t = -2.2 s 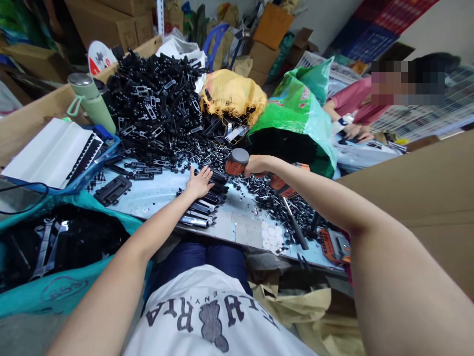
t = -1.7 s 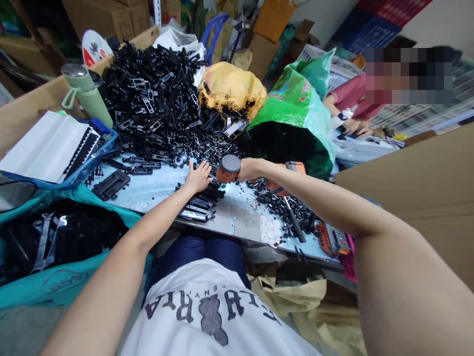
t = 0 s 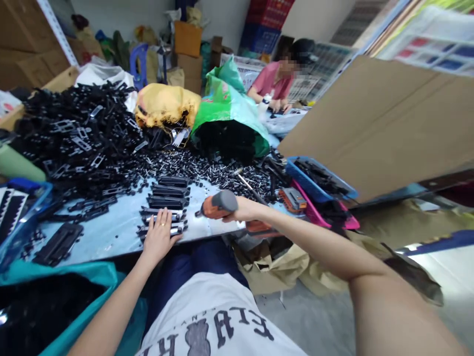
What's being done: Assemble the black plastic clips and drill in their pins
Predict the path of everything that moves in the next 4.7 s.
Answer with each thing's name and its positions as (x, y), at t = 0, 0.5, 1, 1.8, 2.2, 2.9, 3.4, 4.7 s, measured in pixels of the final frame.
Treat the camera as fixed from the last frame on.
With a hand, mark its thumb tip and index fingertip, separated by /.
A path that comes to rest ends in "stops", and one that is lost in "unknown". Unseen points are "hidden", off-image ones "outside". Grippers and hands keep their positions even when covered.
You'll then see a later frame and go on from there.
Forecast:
orange and grey cordless drill: (247, 198) (287, 190) (283, 188) (279, 184) stops
bunch of assembled black plastic clips: (166, 209) (166, 209) (166, 209) (166, 209) (163, 214) (153, 250) outside hidden
left hand: (179, 234)/(171, 213) (182, 235)/(174, 215) (148, 238)/(147, 236) (150, 247)/(150, 245) (159, 249)/(161, 249) (145, 256)/(136, 254) outside (116, 168)/(109, 171)

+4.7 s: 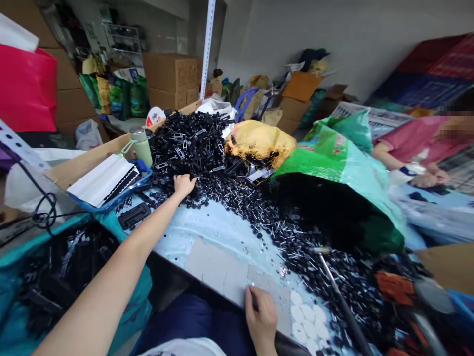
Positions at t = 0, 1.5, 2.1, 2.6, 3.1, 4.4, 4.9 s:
black plastic clip cover: hidden hidden (262, 237) (252, 291) (256, 274) (254, 269) (247, 280)
slotted black plastic lever: hidden (226, 220) (229, 250) (216, 250) hidden (238, 264) (229, 264)
left hand: (194, 178)/(188, 177) (229, 220)/(225, 217) (225, 255)/(229, 250) (217, 254)/(216, 247) unknown
right hand: (249, 294)/(247, 289) (251, 180)/(247, 179) (252, 220)/(251, 205) (272, 253)/(266, 246) (247, 259)/(242, 255) (247, 276)/(244, 252) (253, 261)/(251, 245)

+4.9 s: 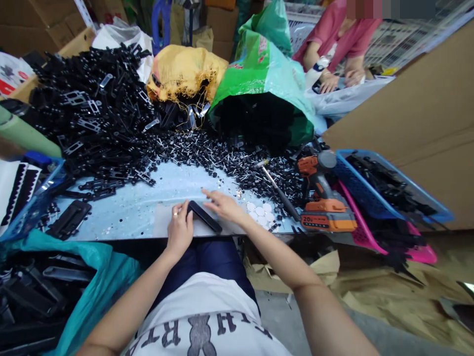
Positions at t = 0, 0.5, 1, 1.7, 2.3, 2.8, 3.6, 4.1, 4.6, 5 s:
black plastic clip cover: (205, 217) (204, 212) (193, 218) (194, 218) (204, 211) (204, 211) (203, 212) (212, 213) stops
slotted black plastic lever: (188, 212) hidden hidden hidden (191, 226) (191, 226) (189, 226) hidden hidden hidden
long black plastic strip: hidden hidden (233, 198) (221, 222) (226, 217) (226, 217) (226, 217) (230, 216) (230, 218) (227, 215)
left hand: (191, 212)/(193, 198) (194, 214)/(201, 204) (217, 201)/(217, 198) (218, 229)/(215, 212) (212, 173)/(213, 172) (178, 194)/(182, 191) (184, 213)/(190, 205) (199, 224)/(207, 214) (218, 224)/(215, 206) (211, 228)/(210, 211)
right hand: (208, 199)/(205, 186) (259, 142)/(262, 139) (223, 212)/(221, 213) (223, 227)/(229, 221) (227, 197)/(230, 193) (211, 179)/(206, 175) (221, 204)/(220, 205) (222, 222)/(218, 209) (221, 222)/(217, 208) (226, 221)/(235, 211)

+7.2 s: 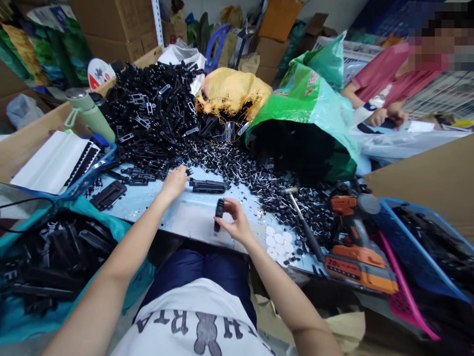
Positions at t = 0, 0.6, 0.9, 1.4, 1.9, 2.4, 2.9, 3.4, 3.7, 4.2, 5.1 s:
black plastic clip cover: (219, 214) (222, 216) (226, 214) (225, 209) (221, 210) (231, 211) (252, 218) (253, 213) (253, 213) (253, 213) (239, 217)
slotted black plastic lever: (187, 172) (209, 207) (211, 208) (213, 205) (213, 201) (213, 213) (201, 219) (239, 262) (269, 236) hidden hidden
left hand: (186, 178)/(189, 173) (212, 208)/(215, 198) (215, 209)/(219, 198) (219, 206)/(224, 196) (215, 201)/(220, 194) (217, 210)/(216, 219) (192, 220)/(188, 229) (241, 267)/(234, 269) (249, 246)/(248, 228) (182, 170)/(178, 164) (214, 213)/(220, 207)
right hand: (218, 219)/(222, 201) (225, 208)/(220, 198) (228, 209)/(222, 196) (225, 215)/(223, 198) (221, 212)/(220, 195) (231, 217)/(229, 198) (252, 227)/(252, 209) (245, 252)/(241, 241) (287, 244)/(285, 241) (333, 213)/(336, 208) (238, 210)/(236, 200)

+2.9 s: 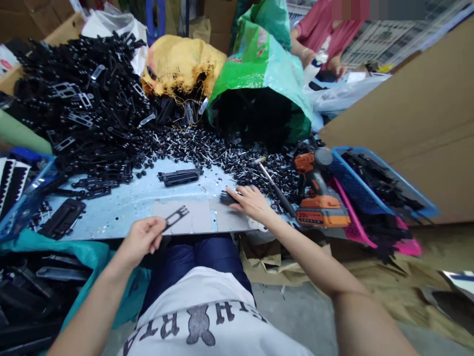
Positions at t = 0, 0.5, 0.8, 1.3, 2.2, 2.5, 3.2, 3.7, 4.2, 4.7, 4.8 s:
black plastic clip cover: (230, 199) (230, 194) (230, 194) (230, 194) (216, 202) (213, 207) (203, 207) (202, 208) (179, 215) (184, 213) (184, 213)
slotted black plastic lever: (174, 218) (221, 248) (245, 214) hidden hidden hidden hidden hidden hidden hidden hidden
slotted black plastic lever: hidden hidden hidden hidden (192, 202) (198, 200) (185, 200) (193, 226) hidden hidden hidden
long black plastic strip: hidden hidden hidden hidden hidden hidden hidden hidden (210, 185) (217, 222) (215, 221)
left hand: (164, 223)/(162, 233) (222, 254)/(217, 257) (227, 230)/(225, 212) (144, 170)/(138, 164) (189, 206)/(194, 199) (199, 202)/(202, 190) (188, 204)/(188, 189) (191, 210)/(203, 202) (198, 192)/(203, 192) (212, 228)/(207, 208) (211, 231)/(205, 209)
right hand: (230, 209)/(227, 191) (225, 237)/(220, 227) (261, 217)/(260, 214) (296, 176)/(298, 169) (212, 196)/(209, 186) (211, 199)/(206, 186) (202, 190)/(197, 178) (231, 136)/(238, 128) (214, 194)/(211, 190) (218, 228)/(222, 221) (216, 227)/(220, 221)

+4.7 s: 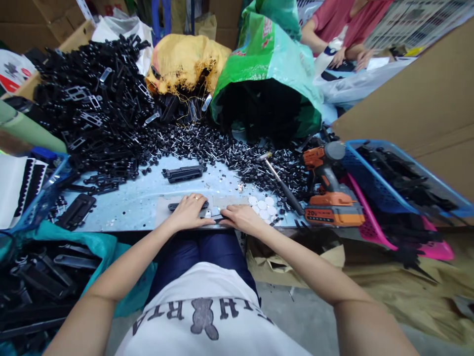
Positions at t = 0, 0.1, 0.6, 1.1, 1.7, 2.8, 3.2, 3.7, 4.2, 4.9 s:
black plastic clip cover: (187, 207) (187, 207) (184, 209) (196, 205) (194, 206) (196, 206) (195, 208) (186, 209) (188, 209) (217, 251)
long black plastic strip: (220, 217) (218, 216) (212, 208) (219, 211) (226, 210) (226, 210) (226, 209) (227, 210) (224, 213) (231, 250)
left hand: (214, 222)/(209, 202) (213, 225)/(208, 204) (205, 213)/(202, 201) (207, 189)/(207, 181) (177, 171)/(180, 171) (191, 209)/(190, 200) (212, 217)/(209, 203) (190, 220)/(185, 223) (185, 219)/(184, 223) (203, 233)/(198, 238)
right hand: (221, 222)/(225, 216) (219, 221)/(223, 215) (216, 211)/(218, 207) (220, 215)/(224, 208) (209, 163)/(208, 162) (209, 207)/(207, 203) (215, 216)/(209, 203) (190, 219)/(182, 205) (178, 216)/(172, 207) (232, 249)/(237, 238)

